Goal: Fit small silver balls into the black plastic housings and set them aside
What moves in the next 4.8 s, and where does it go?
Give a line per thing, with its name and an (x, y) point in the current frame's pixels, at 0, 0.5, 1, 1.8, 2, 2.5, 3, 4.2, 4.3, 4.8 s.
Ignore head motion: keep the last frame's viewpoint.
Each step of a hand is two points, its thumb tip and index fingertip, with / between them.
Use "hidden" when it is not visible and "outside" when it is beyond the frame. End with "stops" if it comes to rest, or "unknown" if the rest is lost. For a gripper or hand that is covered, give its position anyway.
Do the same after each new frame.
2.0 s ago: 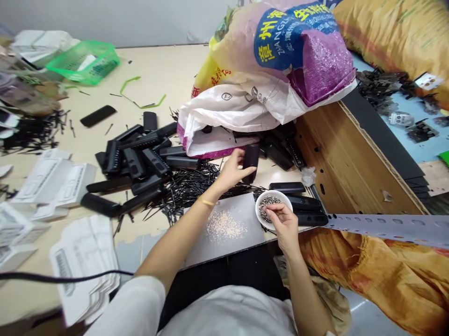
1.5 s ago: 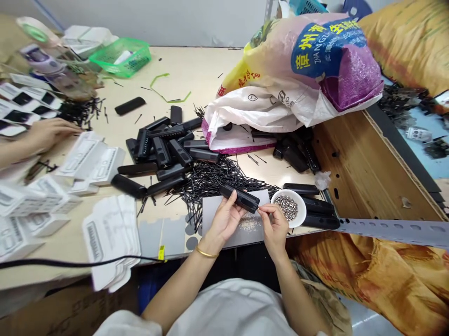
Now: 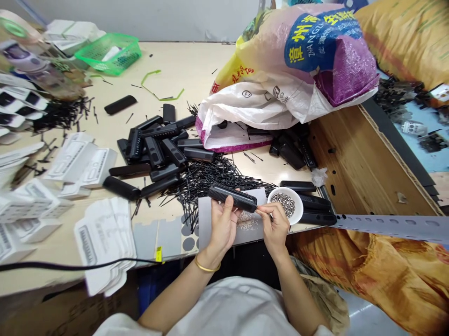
black plastic housing: (233, 198) (238, 200) (235, 199) (236, 200) (237, 198) (234, 199) (237, 207) (243, 213) (249, 202) (249, 200)
left hand: (234, 195)/(225, 186) (235, 193)/(236, 191) (233, 194)/(229, 188) (234, 194)/(233, 189) (233, 194)/(232, 188) (232, 196)/(227, 187) (242, 206)/(238, 196) (172, 187)/(200, 185) (181, 190)/(207, 188) (239, 218)/(238, 197)
right hand: (261, 208)/(259, 211) (262, 210)/(260, 213) (262, 210)/(261, 212) (262, 210)/(260, 212) (262, 211)/(260, 213) (257, 213)/(256, 214) (278, 209)/(276, 207) (232, 208)/(243, 202) (243, 198)/(245, 199) (244, 198)/(248, 192)

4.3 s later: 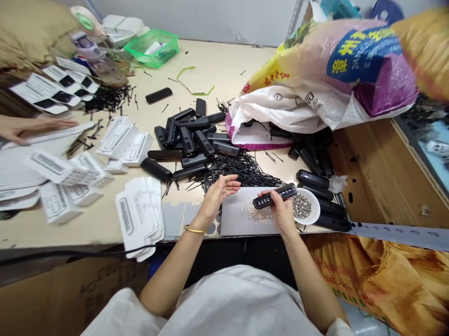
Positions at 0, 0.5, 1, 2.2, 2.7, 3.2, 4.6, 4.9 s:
black plastic housing: (274, 196) (276, 194) (263, 211) (283, 191) (287, 203) (229, 151) hidden hidden
white bowl of silver balls: (304, 206) (304, 206) (304, 206) (304, 206) (304, 206) (304, 206) (312, 198) (319, 211)
bunch of black plastic housings: (333, 215) (333, 215) (333, 215) (333, 215) (333, 215) (333, 215) (325, 194) (305, 173)
left hand: (223, 175)/(237, 178) (265, 208)/(266, 189) (232, 193)/(224, 176) (278, 203)/(278, 186) (246, 200)/(236, 174) (234, 163)/(222, 147) (293, 194)/(297, 186) (299, 203)/(305, 199)
right hand: (271, 191)/(269, 193) (275, 190)/(274, 187) (263, 197)/(268, 198) (306, 185)/(297, 176) (269, 204)/(271, 203) (286, 183)/(285, 176) (321, 207)/(328, 195) (307, 181)/(307, 170)

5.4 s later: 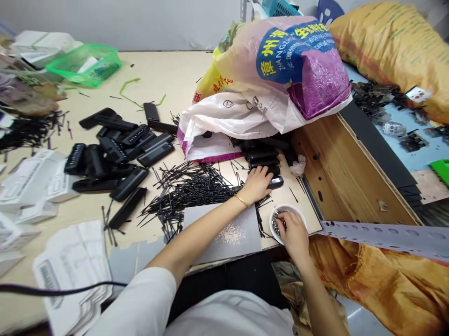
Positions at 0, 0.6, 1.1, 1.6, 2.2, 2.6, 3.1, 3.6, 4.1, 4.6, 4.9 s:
black plastic housing: (270, 184) (252, 180) (223, 203) (224, 213) (219, 216) (236, 212) (243, 242) (129, 164) (159, 158) stops
black plastic housing: hidden (262, 178) (262, 178) (262, 178) (262, 178) (262, 178) (262, 178) (262, 178) (263, 178) (226, 208) (222, 211)
left hand: (269, 187)/(270, 176) (246, 187)/(254, 175) (225, 211)/(219, 199) (213, 209)/(218, 206) (207, 218)/(204, 211) (239, 215)/(235, 206) (233, 240)/(248, 246) (148, 162)/(135, 152) (249, 180)/(261, 175) (216, 203)/(218, 199) (212, 209)/(214, 205)
right hand: (281, 218)/(280, 219) (274, 208)/(272, 208) (274, 213)/(275, 212) (244, 228)/(243, 228) (245, 231)/(242, 230) (271, 234)/(268, 219) (267, 186)/(273, 173) (271, 209)/(271, 209) (281, 208)/(279, 208) (254, 219)/(254, 217) (243, 227)/(241, 226)

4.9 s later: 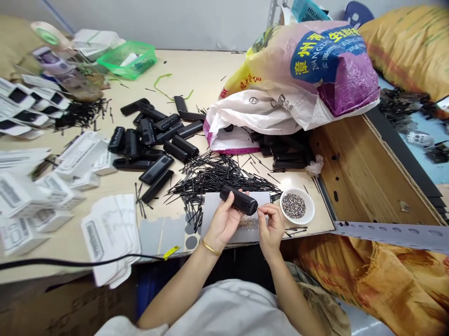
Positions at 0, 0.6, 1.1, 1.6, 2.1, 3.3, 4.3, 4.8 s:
black plastic housing: (239, 200) (236, 216) (268, 216) (208, 163) hidden hidden hidden hidden
black plastic housing: (289, 165) (289, 165) (289, 165) (289, 165) (291, 163) (242, 196) (201, 145) (191, 144)
thin black stick: (267, 217) hidden hidden hidden hidden (265, 206) hidden hidden
left hand: (233, 194)/(235, 190) (248, 192)/(249, 188) (266, 199)/(277, 207) (198, 153)/(209, 156) (279, 165)/(282, 161) (238, 189)/(241, 188) (213, 156)/(199, 149) (287, 155)/(291, 150)
right hand: (262, 212)/(260, 211) (287, 215)/(285, 216) (262, 231)/(268, 201) (295, 211)/(290, 210) (292, 202)/(289, 205) (263, 203)/(261, 205) (294, 203)/(291, 202) (292, 200)/(289, 204)

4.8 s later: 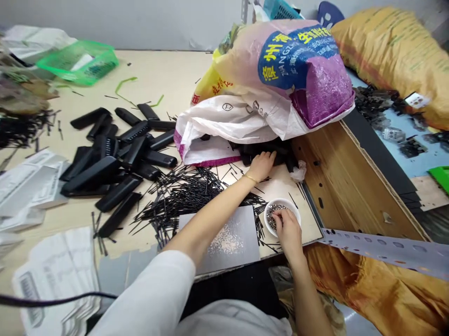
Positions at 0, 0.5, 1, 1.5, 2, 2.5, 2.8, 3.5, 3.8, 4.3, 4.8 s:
black plastic housing: (263, 159) (229, 191) (222, 211) (224, 213) (237, 217) (211, 205) (195, 199) (160, 183) stops
black plastic housing: hidden hidden hidden hidden hidden (254, 159) (254, 171) (228, 221) (227, 220) (222, 222) (219, 183)
thin black stick: hidden (264, 224) (250, 227) (252, 228) hidden hidden hidden (257, 231) (258, 232) (255, 234) (257, 231)
left hand: (269, 164)/(273, 158) (235, 191)/(226, 182) (216, 209)/(218, 205) (221, 212)/(222, 208) (236, 219)/(230, 206) (233, 164)/(235, 154) (241, 174)/(248, 166) (215, 209)/(218, 208) (214, 210)/(219, 208) (214, 209)/(213, 206) (223, 185)/(216, 175)
right hand: (276, 214)/(274, 217) (263, 223)/(264, 221) (248, 227)/(247, 224) (247, 226)/(245, 227) (274, 222)/(272, 218) (273, 218)/(271, 220) (277, 219)/(274, 220) (254, 231)/(253, 229) (255, 231)/(253, 231) (252, 230)/(251, 233) (276, 217)/(275, 215)

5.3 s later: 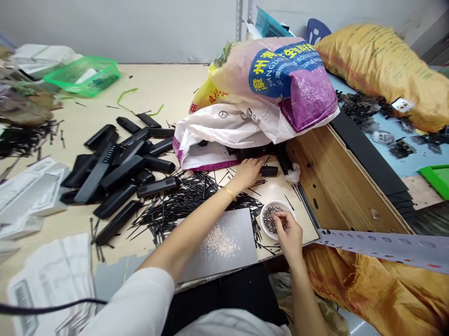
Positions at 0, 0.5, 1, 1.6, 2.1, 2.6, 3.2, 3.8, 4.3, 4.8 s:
black plastic housing: (264, 171) (215, 199) (214, 221) (222, 223) (218, 224) (244, 246) (194, 207) (158, 179) stops
black plastic housing: hidden hidden hidden hidden hidden hidden (251, 151) (222, 209) (222, 220) (217, 222)
thin black stick: (254, 228) (256, 225) (244, 233) (250, 231) (250, 234) hidden hidden (254, 223) (251, 239) (245, 236)
left hand: (255, 172)/(257, 165) (227, 197)/(219, 186) (215, 214)/(217, 212) (220, 217)/(225, 214) (218, 219)/(217, 211) (238, 233)/(242, 224) (248, 152)/(242, 146) (217, 195)/(221, 193) (212, 211)/(218, 209) (212, 214)/(211, 210)
right hand: (275, 216)/(273, 216) (253, 223)/(253, 221) (240, 231)/(239, 232) (246, 228)/(245, 230) (248, 232)/(245, 235) (280, 227)/(275, 224) (270, 218)/(268, 221) (253, 221)/(253, 221) (247, 234)/(243, 235) (244, 234)/(242, 238)

